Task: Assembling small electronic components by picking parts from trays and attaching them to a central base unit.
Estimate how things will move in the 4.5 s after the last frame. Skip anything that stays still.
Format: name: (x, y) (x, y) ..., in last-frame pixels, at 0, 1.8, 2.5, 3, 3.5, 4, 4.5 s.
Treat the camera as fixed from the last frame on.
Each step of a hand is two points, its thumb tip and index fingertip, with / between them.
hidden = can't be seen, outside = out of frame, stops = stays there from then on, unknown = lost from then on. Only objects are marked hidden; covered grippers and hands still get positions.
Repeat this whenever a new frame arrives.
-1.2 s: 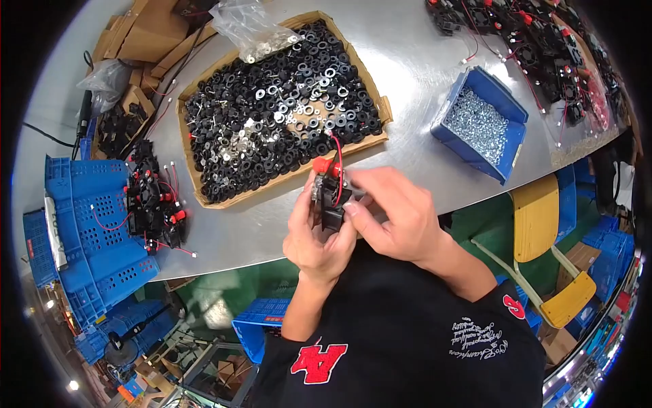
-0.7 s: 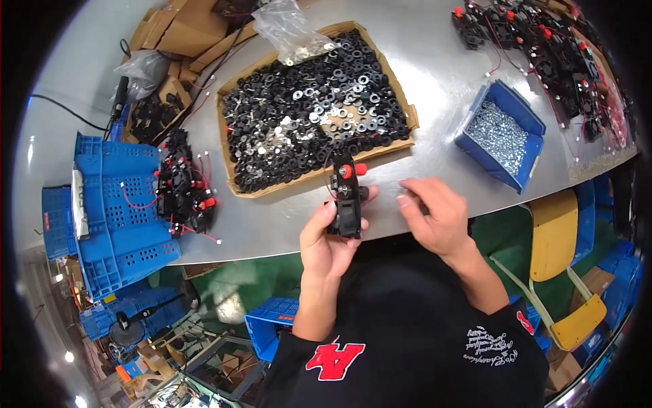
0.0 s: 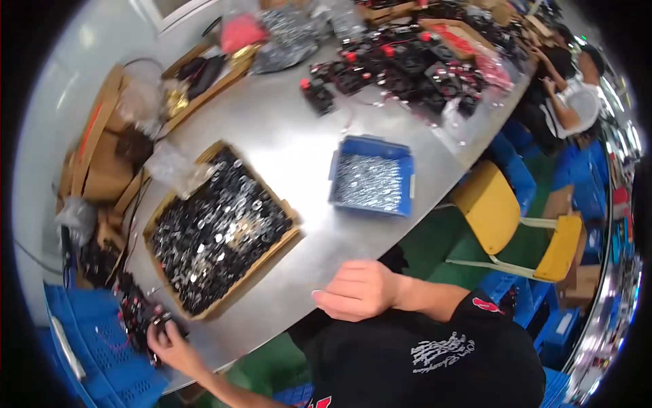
black fan assembly with red knobs: (166, 328) (172, 341) stops
black fan assembly with red knobs: hidden (253, 332) (269, 322) (266, 325) (275, 315) (262, 309) (275, 310)
left hand: (167, 323)/(155, 322) (220, 328)/(249, 305) (252, 309)/(261, 297) (252, 309)/(266, 302) (250, 295)/(285, 287) (243, 294)/(268, 283) (254, 292)/(283, 286)
right hand: (329, 298)/(323, 295) (266, 200)/(270, 191) (261, 298)/(256, 293) (264, 303)/(261, 299) (308, 264)/(296, 249) (273, 209)/(261, 200) (232, 217)/(233, 209)

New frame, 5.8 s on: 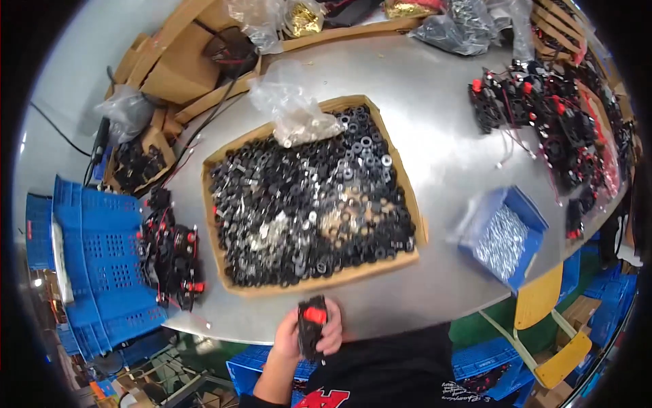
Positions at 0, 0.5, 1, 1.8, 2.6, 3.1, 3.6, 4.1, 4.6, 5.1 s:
black fan assembly with red knobs: (312, 326) (306, 337) (327, 342) (393, 354) (346, 345) (351, 360) (383, 375) (374, 345) (387, 332) (392, 329)
black-headed bolt: hidden hidden hidden (387, 327) (342, 319) (351, 332) (391, 340) (410, 296) (412, 322) hidden
left hand: (295, 304)/(336, 310) (307, 317)/(327, 328) (312, 322)/(343, 316) (385, 336)/(400, 314) (341, 318)/(352, 315) (347, 335)/(363, 325) (384, 345)/(392, 346) (366, 326)/(393, 312) (388, 353)/(391, 305) (401, 352)/(401, 308)
right hand: (454, 317)/(449, 320) (411, 333)/(407, 334) (488, 300)/(485, 294) (402, 328)/(397, 322) (379, 169)/(387, 157) (381, 283)/(368, 271) (399, 342)/(391, 327) (418, 302)/(405, 286) (414, 332)/(413, 312) (415, 324)/(406, 305)

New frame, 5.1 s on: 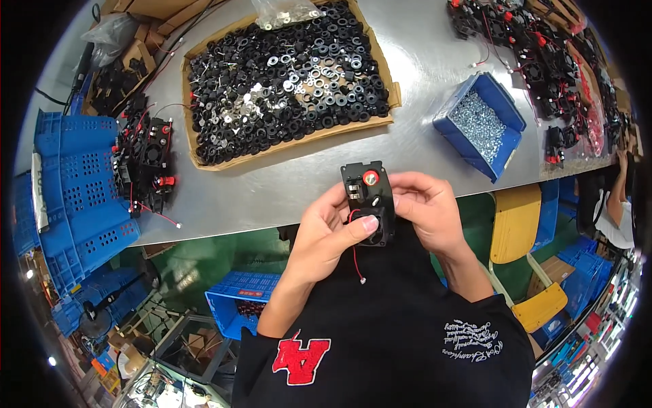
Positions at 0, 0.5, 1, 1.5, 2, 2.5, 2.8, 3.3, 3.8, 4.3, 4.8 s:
black fan assembly with red knobs: (368, 202) (325, 202) (309, 210) (320, 198) (338, 185) (349, 180) (331, 189) (290, 195) (266, 205) (288, 199) (312, 188)
silver metal washer: hidden hidden hidden hidden hidden hidden hidden hidden hidden (301, 194) (323, 187)
left hand: (379, 223)/(376, 179) (340, 220)/(330, 180) (321, 228)/(311, 181) (334, 211)/(324, 177) (352, 198)/(337, 167) (353, 205)/(354, 173) (338, 212)/(341, 180) (303, 216)/(298, 188) (280, 222)/(265, 187) (303, 215)/(294, 184) (329, 206)/(312, 173)
right hand: (392, 199)/(381, 179) (364, 209)/(348, 180) (337, 72)/(339, 67) (342, 167)/(339, 153) (369, 217)/(362, 172) (358, 223)/(365, 188) (340, 228)/(343, 200) (307, 225)/(303, 196) (270, 85)/(274, 87) (311, 199)/(306, 183) (347, 199)/(345, 176)

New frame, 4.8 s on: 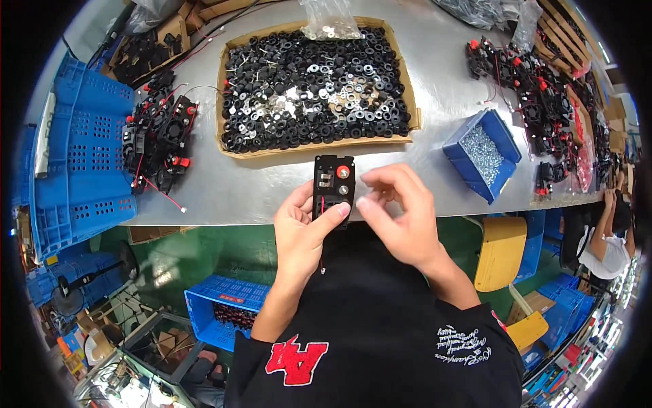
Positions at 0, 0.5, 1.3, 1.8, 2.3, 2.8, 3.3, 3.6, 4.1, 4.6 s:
black fan assembly with red knobs: (333, 190) (353, 195) (361, 207) (366, 212) (359, 208) (355, 203) (372, 204) stops
silver metal washer: (343, 190) (364, 199) (366, 208) (372, 212) (367, 211) (363, 206) hidden hidden hidden hidden
small silver nut: hidden hidden hidden hidden hidden (492, 145) (382, 207) (387, 203) stops
left hand: (348, 207)/(334, 177) (367, 217)/(351, 183) (367, 219)/(370, 198) (375, 233)/(375, 209) (373, 231)/(367, 205) (370, 226)/(361, 201) (387, 225)/(372, 197) (386, 224)/(367, 194) (381, 211)/(368, 179) (379, 212)/(367, 181)
right hand: (367, 203)/(368, 181) (378, 196)/(359, 192) (488, 170)/(489, 164) (491, 157)/(492, 154) (488, 162)/(489, 150) (498, 151)/(498, 144) (398, 213)/(393, 206) (397, 209)/(394, 197) (397, 204)/(396, 192) (393, 202)/(393, 193)

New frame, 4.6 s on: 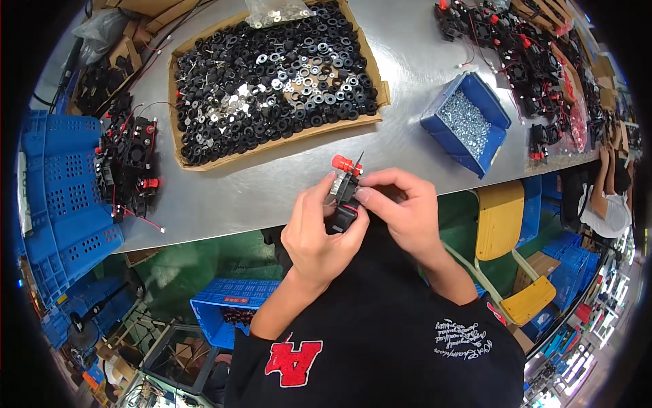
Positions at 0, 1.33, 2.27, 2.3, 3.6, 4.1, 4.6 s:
black fan assembly with red knobs: (344, 195) (334, 185) (314, 192) (312, 194) (132, 197) stops
black fan assembly with red knobs: (538, 143) (538, 143) (538, 143) (538, 143) (537, 135) (543, 126) (348, 170)
small silver nut: (357, 189) (346, 178) hidden hidden hidden hidden hidden
left hand: (354, 203)/(333, 174) (350, 192)/(318, 165) (294, 199)/(331, 175) (290, 202)/(329, 177) (148, 191)/(125, 209) (326, 201)/(322, 197) (372, 175)/(351, 150)
right hand: (367, 191)/(366, 180) (367, 187)/(361, 173) (369, 197)/(371, 188) (367, 200)/(369, 191) (541, 143)/(549, 153) (540, 143)/(544, 137) (380, 219)/(405, 188)

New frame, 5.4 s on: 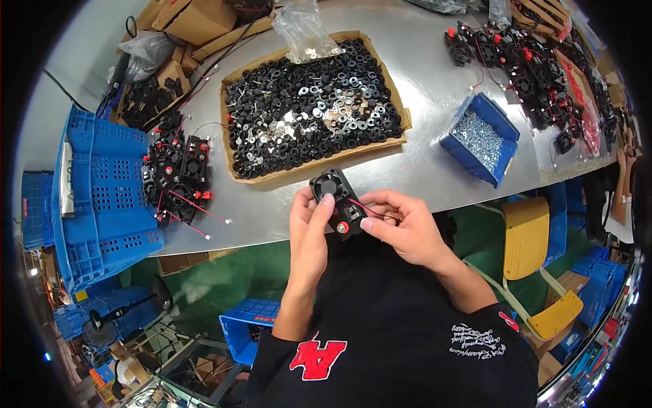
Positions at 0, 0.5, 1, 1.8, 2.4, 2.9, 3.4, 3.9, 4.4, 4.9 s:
black fan assembly with red knobs: (339, 203) (326, 221) (354, 236) (321, 247) (316, 250) (299, 258) (314, 251) (320, 248) (319, 253) (320, 256)
left hand: (328, 196)/(326, 185) (354, 224)/(299, 188) (349, 230)/(341, 198) (305, 212)/(330, 226) (310, 204)/(330, 202) (305, 217)/(316, 208) (321, 210)/(334, 198) (322, 212)/(333, 199) (319, 212)/(330, 200) (317, 214)/(327, 202)
right hand: (369, 224)/(362, 200) (371, 217)/(362, 210) (360, 217)/(351, 201) (328, 85)/(334, 79) (330, 209)/(320, 197) (332, 106)/(333, 101) (362, 101)/(353, 96) (324, 101)/(319, 99) (328, 112)/(327, 105) (337, 111)/(334, 104)

